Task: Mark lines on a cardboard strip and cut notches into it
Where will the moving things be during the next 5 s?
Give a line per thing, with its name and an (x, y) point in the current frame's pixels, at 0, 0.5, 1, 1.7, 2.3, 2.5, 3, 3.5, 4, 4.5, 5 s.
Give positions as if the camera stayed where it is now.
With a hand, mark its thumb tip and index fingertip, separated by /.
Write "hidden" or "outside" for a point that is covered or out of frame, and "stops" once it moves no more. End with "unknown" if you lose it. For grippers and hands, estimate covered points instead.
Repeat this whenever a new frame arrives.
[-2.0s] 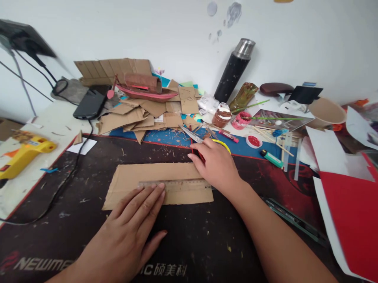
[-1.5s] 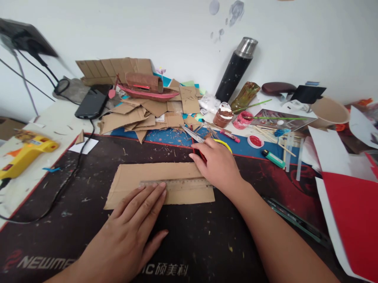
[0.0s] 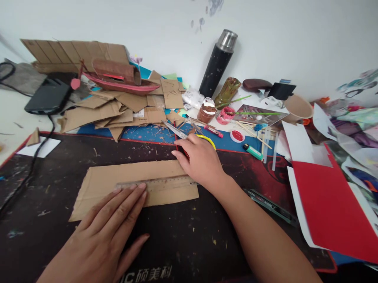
clear plastic ruler: (157, 185) (157, 185) (157, 185) (157, 185) (157, 185) (157, 185) (157, 185) (157, 185) (164, 177) (157, 141) (144, 121)
scissors with red and yellow handles: (182, 134) (182, 134) (182, 134) (182, 134) (182, 134) (182, 134) (185, 138) (183, 138) (186, 134) (199, 134) (210, 126)
left hand: (144, 230)/(149, 192) (144, 230)/(150, 193) (144, 230)/(150, 193) (145, 232)/(150, 192) (146, 232)/(151, 193) (145, 233)/(150, 194) (145, 230)/(152, 194) (146, 201)/(149, 176) (143, 181)/(139, 179) (136, 141)/(124, 141) (122, 120)/(117, 124)
right hand: (175, 150)/(174, 145) (174, 150)/(173, 144) (173, 149)/(173, 144) (173, 150)/(173, 144) (174, 148)/(174, 146) (183, 140)/(182, 140) (188, 143)/(189, 137) (190, 146)/(188, 140) (189, 141)/(187, 138) (197, 127)/(192, 121) (213, 122)/(204, 127)

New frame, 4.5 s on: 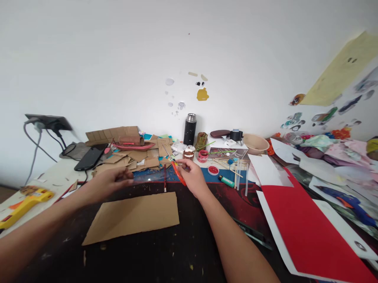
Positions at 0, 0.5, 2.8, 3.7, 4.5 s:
brown cardboard strip: (135, 215) (135, 215) (126, 189) (138, 161) (143, 160)
clear plastic ruler: (149, 178) (143, 167) hidden hidden (117, 180)
scissors with red and yellow handles: (178, 171) (178, 164) (167, 186) (177, 178) (178, 175)
left hand: (136, 180)/(128, 181) (129, 168)/(126, 171) (123, 176)/(122, 171) (138, 184)/(146, 172) (105, 153)/(98, 152)
right hand: (175, 166)/(174, 163) (178, 161)/(177, 165) (151, 188)/(161, 185) (164, 170)/(173, 177) (166, 169)/(173, 175)

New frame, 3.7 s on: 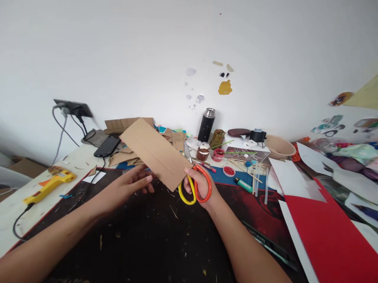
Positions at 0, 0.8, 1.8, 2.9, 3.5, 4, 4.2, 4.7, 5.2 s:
brown cardboard strip: (156, 154) (160, 153) (158, 156) (158, 160) (158, 161) (158, 159) (159, 158) (162, 152) (148, 152)
left hand: (154, 177)/(161, 166) (123, 143)/(116, 141) (121, 143)/(108, 138) (112, 146)/(106, 141) (93, 148)/(94, 156) (111, 133)/(105, 129) (116, 132)/(119, 138) (154, 161)/(154, 172) (145, 159)/(143, 168)
right hand: (182, 167)/(189, 174) (184, 165)/(189, 173) (183, 167)/(186, 172) (180, 169)/(187, 175) (179, 169)/(187, 176) (180, 167)/(187, 175) (182, 167)/(188, 175) (185, 164)/(190, 178) (183, 166)/(178, 174)

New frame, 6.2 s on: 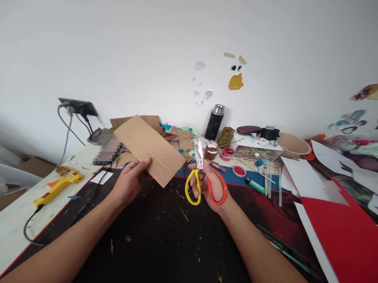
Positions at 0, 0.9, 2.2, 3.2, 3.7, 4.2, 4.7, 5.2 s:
brown cardboard strip: (149, 150) (133, 143) (116, 136) stops
scissors with red and yellow handles: (203, 174) (193, 179) (179, 197) stops
left hand: (151, 159)/(150, 160) (144, 153)/(141, 160) (137, 150)/(133, 157) stops
right hand: (202, 160)/(188, 169) (184, 171)/(181, 179) (161, 200)/(167, 200) stops

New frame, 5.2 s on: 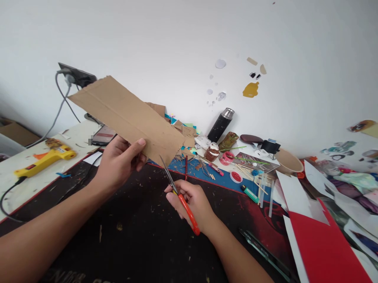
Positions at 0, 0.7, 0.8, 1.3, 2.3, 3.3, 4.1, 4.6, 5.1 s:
brown cardboard strip: (126, 120) (126, 120) (126, 120) (128, 122) (129, 124) (126, 121) (127, 121) (131, 124) (132, 126)
right hand: (160, 197)/(165, 195) (160, 195)/(166, 197) (161, 194)/(167, 198) (166, 194)/(169, 199) (171, 195)/(169, 199) (155, 205)/(163, 197) (155, 202)/(165, 202) (164, 195)/(175, 206) (166, 195)/(179, 206)

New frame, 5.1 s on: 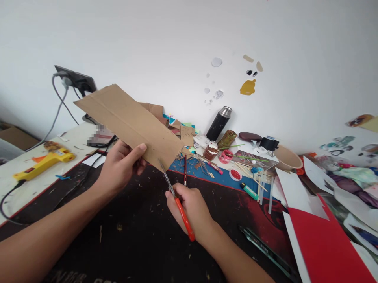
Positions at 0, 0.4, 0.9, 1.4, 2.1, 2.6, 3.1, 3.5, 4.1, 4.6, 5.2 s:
brown cardboard strip: (129, 127) (129, 127) (125, 124) (129, 123) (142, 127) (155, 120) (158, 121) (157, 120) (156, 120) stops
scissors with red and yellow handles: (175, 197) (175, 195) (173, 195) (174, 196) (177, 189) (181, 173) (182, 176) stops
left hand: (150, 144)/(141, 148) (150, 144)/(141, 148) (148, 142)/(138, 146) (149, 144)/(137, 148) (158, 143)/(150, 148) (166, 132)/(158, 136) (168, 134)/(161, 139) stops
right hand: (165, 194)/(178, 205) (165, 195)/(172, 204) (151, 206)/(163, 200) (150, 207)/(162, 199) (159, 189)/(170, 196) (166, 169)/(179, 182) (172, 174)/(182, 184) (174, 174)/(185, 184) (175, 176)/(184, 185) (170, 176)/(177, 185) (163, 181)/(169, 179)

